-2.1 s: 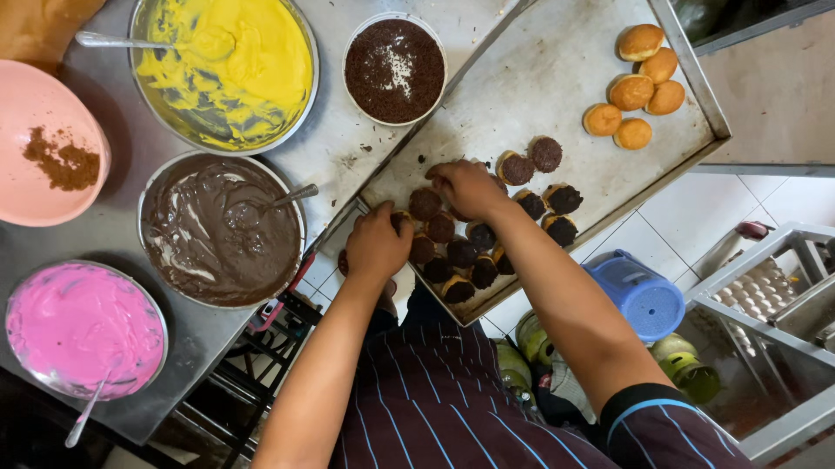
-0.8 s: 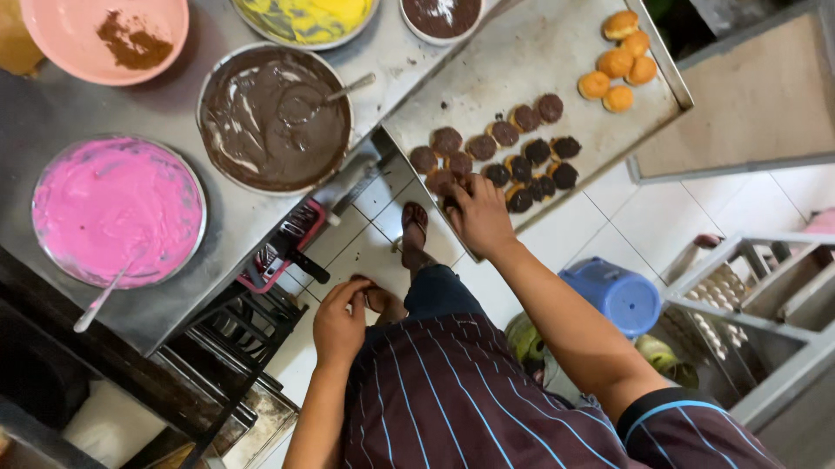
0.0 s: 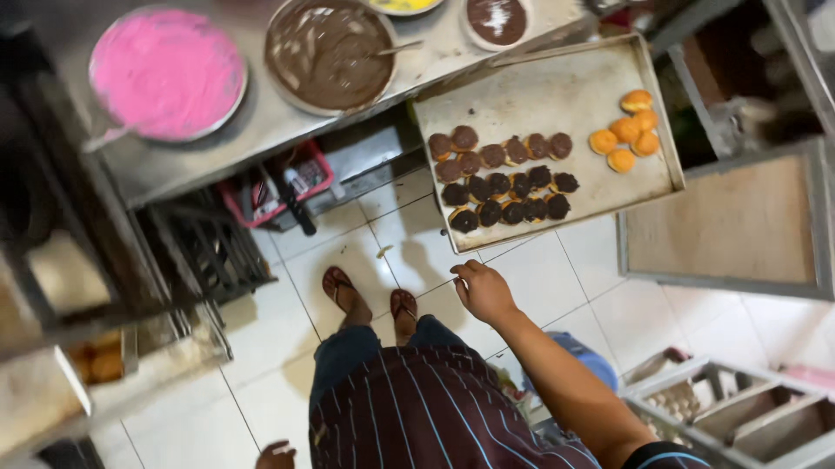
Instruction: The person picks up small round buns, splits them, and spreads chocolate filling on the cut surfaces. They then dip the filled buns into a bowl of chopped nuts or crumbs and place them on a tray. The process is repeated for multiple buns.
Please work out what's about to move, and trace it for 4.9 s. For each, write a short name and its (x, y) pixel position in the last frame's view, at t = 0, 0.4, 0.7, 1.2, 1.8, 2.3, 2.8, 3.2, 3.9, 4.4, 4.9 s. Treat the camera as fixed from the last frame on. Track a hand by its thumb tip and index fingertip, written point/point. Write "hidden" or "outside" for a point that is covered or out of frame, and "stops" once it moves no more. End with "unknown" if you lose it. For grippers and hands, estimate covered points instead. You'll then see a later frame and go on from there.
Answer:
orange-brown round bun: hidden hidden outside outside outside outside outside outside outside outside (118, 370)
left hand: (295, 446)/(290, 438) (247, 437)/(232, 427) (134, 453)/(97, 452) (8, 416)/(37, 411) outside outside outside outside outside outside outside
right hand: (457, 280)/(451, 274) (383, 320)/(373, 314) (333, 339)/(323, 335) (37, 448)/(16, 449) outside outside outside outside outside outside (94, 401)/(115, 402)

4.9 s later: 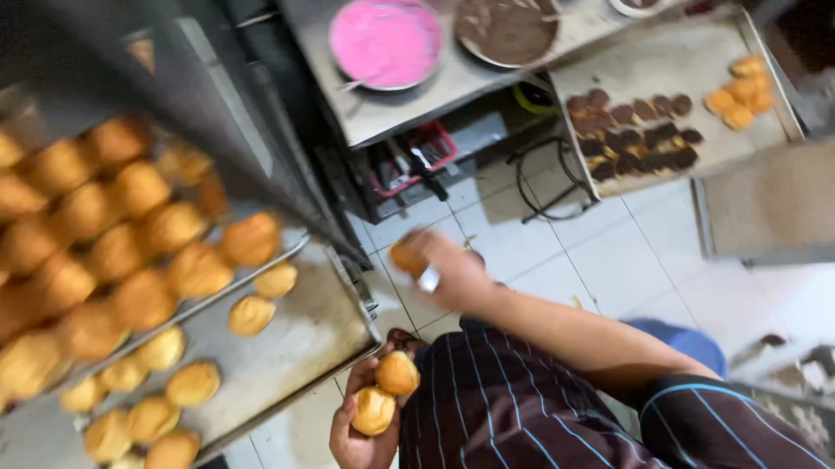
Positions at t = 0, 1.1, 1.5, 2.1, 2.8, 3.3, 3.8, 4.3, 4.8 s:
pale golden round bun: (373, 410) (594, 80) (577, 78) (470, 83) (487, 32) outside outside outside outside
golden round bun: (397, 373) outside outside outside outside outside outside outside outside
orange-brown round bun: (408, 255) (615, 81) stops
left hand: (353, 402)/(375, 363) (586, 67)/(580, 53) (563, 69)/(579, 68) (453, 72)/(463, 75) (476, 34)/(469, 32) (539, 10)/outside outside outside (564, 2)/outside
right hand: (402, 275)/(413, 278) (631, 85)/(614, 47) (642, 51)/(635, 18) (528, 34)/(516, 11) (532, 37)/(525, 10) outside outside outside outside

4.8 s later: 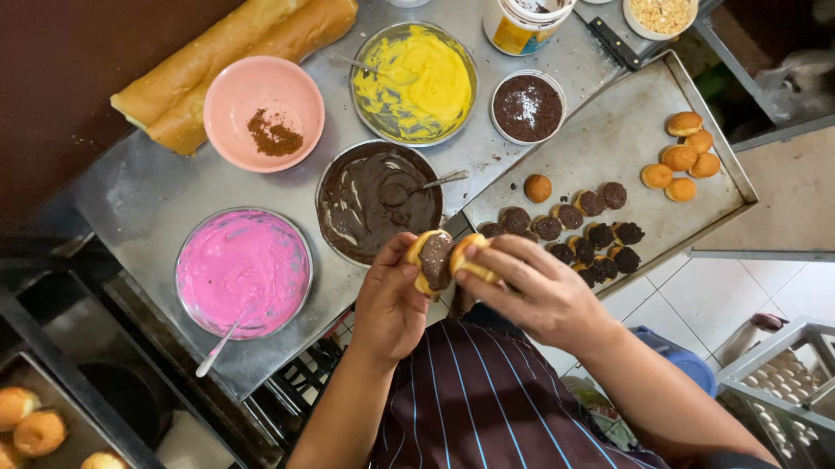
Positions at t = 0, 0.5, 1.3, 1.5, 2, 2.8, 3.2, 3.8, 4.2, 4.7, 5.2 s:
pale golden round bun: (431, 261) (432, 251) (521, 242) (504, 208) (525, 198) (533, 229) (486, 287) (487, 301) (510, 281) (580, 215) (626, 135)
golden round bun: (472, 259) (486, 272) (527, 216) (512, 212) (578, 82) (520, 111) (568, 124) (561, 184) (560, 192) (572, 188) (572, 188)
left hand: (417, 266)/(415, 242) (416, 259)/(409, 235) (522, 269)/(532, 248) (502, 234)/(505, 207) (526, 193)/(489, 158) (535, 234)/(512, 190) (484, 290)/(471, 255) (482, 306)/(474, 272) (495, 289)/(498, 266) (565, 224)/(560, 198) (541, 234)/(538, 212)
right hand: (480, 281)/(451, 282) (508, 287)/(487, 277) (544, 231)/(549, 199) (513, 225)/(510, 196) (582, 90)/(593, 69) (527, 122)/(511, 109) (587, 124)/(581, 113) (582, 174)/(572, 169) (582, 182)/(569, 183) (592, 243)/(590, 189) (621, 156)/(651, 125)

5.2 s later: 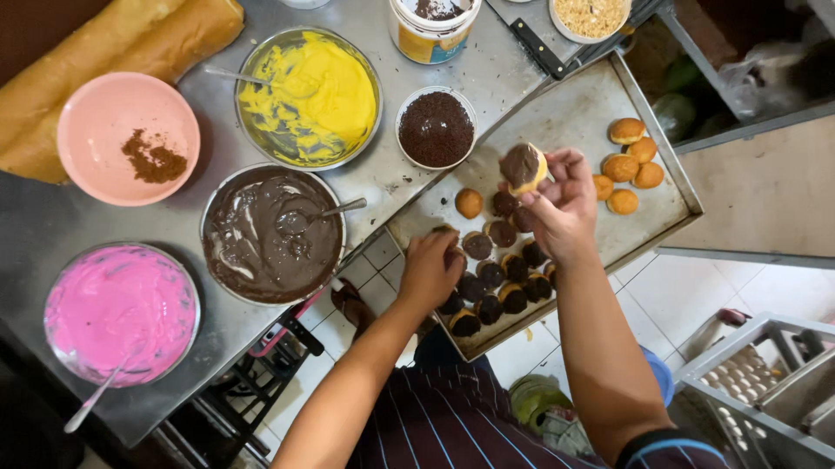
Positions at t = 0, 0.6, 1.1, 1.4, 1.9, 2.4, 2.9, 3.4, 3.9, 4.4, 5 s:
pale golden round bun: (523, 168) (486, 218) (275, 251) (286, 255) (305, 249) (217, 340) (225, 355) (255, 351) (263, 349) (341, 319) (328, 304)
orange-brown round bun: (468, 202) (470, 235) (320, 366) (269, 364) (239, 312) (252, 312) (258, 323) (264, 329) (270, 330) (283, 307) (314, 292)
left hand: (460, 261)/(459, 237) (484, 251)/(467, 207) (320, 375)/(315, 342) (262, 386)/(261, 345) (223, 337)/(216, 299) (234, 337)/(230, 296) (250, 338)/(237, 312) (261, 345)/(245, 324) (268, 342)/(248, 320) (261, 317)/(261, 284) (320, 311)/(298, 294)
right hand: (516, 192)/(551, 156) (501, 241)/(517, 203) (295, 263)/(269, 252) (298, 270)/(284, 248) (323, 262)/(317, 228) (239, 363)/(211, 346) (259, 368)/(223, 367) (277, 373)/(250, 353) (289, 370)/(262, 356) (357, 330)/(344, 314) (336, 330)/(314, 326)

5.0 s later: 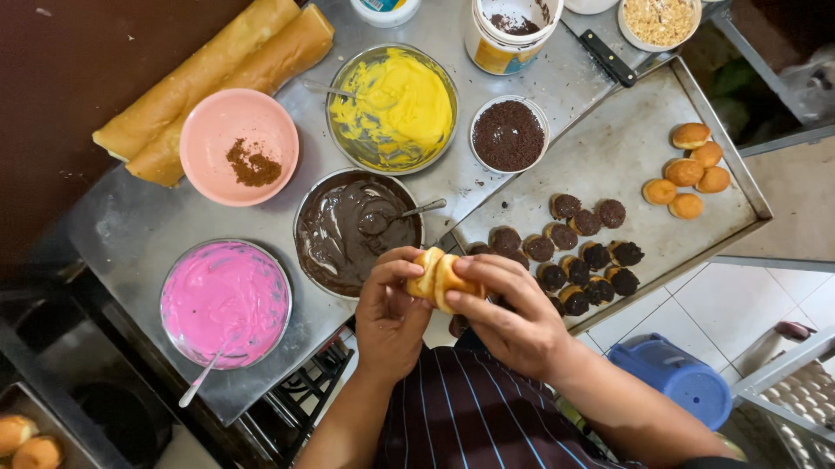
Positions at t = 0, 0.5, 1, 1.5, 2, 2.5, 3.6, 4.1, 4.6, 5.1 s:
pale golden round bun: (455, 281) (517, 181) (523, 137) (561, 191) (522, 225) (529, 229) stops
orange-brown round bun: (427, 275) (409, 263) (424, 287) (431, 306) (454, 325) (489, 293) (505, 135) (586, 166) (551, 194) (540, 208)
left hand: (432, 292)/(412, 277) (401, 285)/(385, 262) (412, 307)/(401, 283) (419, 325)/(408, 301) (440, 339)/(430, 316) (476, 307)/(464, 279) (433, 329)/(431, 306) (433, 331)/(432, 308) (455, 335)/(457, 314) (459, 344)/(458, 322)
right hand: (460, 306)/(445, 300) (524, 199)/(516, 182) (536, 141)/(524, 121) (577, 197)/(564, 174) (539, 215)/(522, 217) (522, 287)/(517, 245) (519, 145)/(505, 118) (605, 179)/(588, 156) (563, 184)/(549, 175) (556, 196)/(530, 200)

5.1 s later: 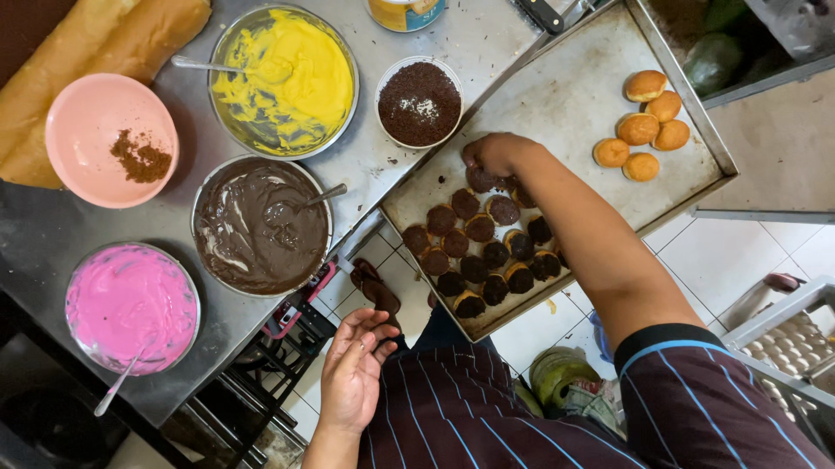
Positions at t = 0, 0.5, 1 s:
left hand: (369, 337)/(372, 313) (386, 343)/(386, 319) (399, 354)/(393, 324)
right hand: (500, 163)/(475, 168) (487, 159)/(478, 148) (503, 242)/(499, 234)

